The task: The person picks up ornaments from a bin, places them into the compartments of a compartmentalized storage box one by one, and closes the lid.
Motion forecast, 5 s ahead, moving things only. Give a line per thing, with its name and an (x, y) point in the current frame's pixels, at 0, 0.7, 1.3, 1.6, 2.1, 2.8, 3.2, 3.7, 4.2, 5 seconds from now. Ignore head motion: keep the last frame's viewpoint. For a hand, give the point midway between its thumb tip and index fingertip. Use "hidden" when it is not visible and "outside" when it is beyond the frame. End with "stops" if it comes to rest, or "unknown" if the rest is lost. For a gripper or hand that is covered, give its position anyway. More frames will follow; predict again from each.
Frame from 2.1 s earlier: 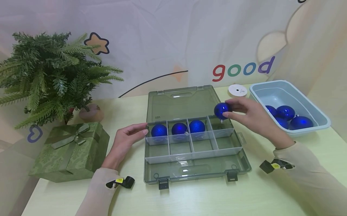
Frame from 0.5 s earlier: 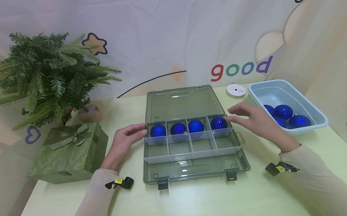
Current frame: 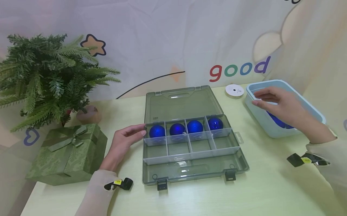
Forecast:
shiny blue ball ornament: (281, 112) (281, 112) (281, 112) (281, 112) (281, 111) (282, 106) (279, 98) (264, 93) (236, 99) (191, 117)
right hand: (251, 100) (269, 95) (276, 102) (277, 107) (277, 109) (277, 104) (276, 97) (262, 93) (236, 101) (194, 117)

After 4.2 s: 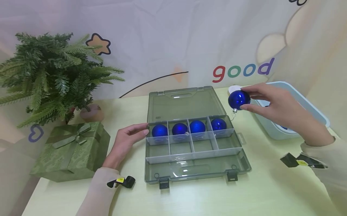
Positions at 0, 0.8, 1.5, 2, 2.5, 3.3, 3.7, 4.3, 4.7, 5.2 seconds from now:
shiny blue ball ornament: (239, 100) (194, 117) (170, 131) (161, 137) (159, 143) (156, 150) stops
right hand: (239, 102) (197, 117) (172, 129) (163, 135) (160, 140) (167, 137) (188, 124) (231, 106) (253, 100) (268, 102)

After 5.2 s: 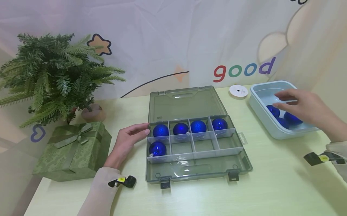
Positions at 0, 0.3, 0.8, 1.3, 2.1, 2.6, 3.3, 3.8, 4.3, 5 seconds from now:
shiny blue ball ornament: (273, 112) (273, 112) (273, 112) (273, 111) (277, 100) (276, 94) (251, 98) (225, 106) (204, 116) (184, 128)
right hand: (269, 102) (271, 103) (268, 108) (266, 109) (274, 99) (273, 93) (251, 99) (226, 106) (205, 114) (185, 126)

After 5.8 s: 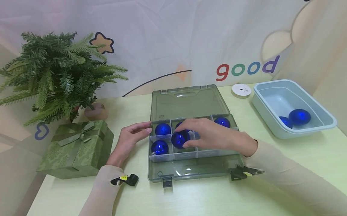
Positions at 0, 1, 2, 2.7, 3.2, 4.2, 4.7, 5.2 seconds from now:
shiny blue ball ornament: (181, 139) (184, 144) stops
right hand: (181, 137) (184, 141) (238, 105) (271, 99) (286, 103) (293, 115) (292, 114) (294, 109)

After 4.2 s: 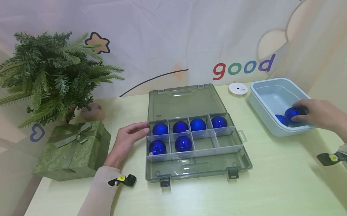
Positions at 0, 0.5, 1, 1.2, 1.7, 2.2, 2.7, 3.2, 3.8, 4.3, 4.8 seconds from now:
matte blue ball ornament: (295, 115) (294, 114) (295, 108) (295, 103) (285, 95) (258, 97) (230, 107) (214, 119) (207, 132) (207, 137) (207, 140)
right hand: (289, 113) (288, 112) (289, 107) (290, 102) (282, 94) (257, 98) (230, 108) (213, 119) (206, 131) (205, 136) (204, 139)

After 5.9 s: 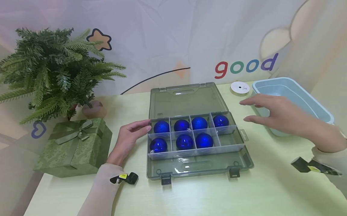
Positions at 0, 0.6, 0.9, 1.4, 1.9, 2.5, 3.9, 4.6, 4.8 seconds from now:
glittery blue ball ornament: (284, 120) (284, 120) (284, 120) (284, 120) (284, 120) (284, 119) (286, 101) (263, 109) (256, 113)
right hand: (241, 113) (268, 100) (276, 99) (280, 106) (277, 115) (275, 118) (284, 98) (263, 107) (256, 111)

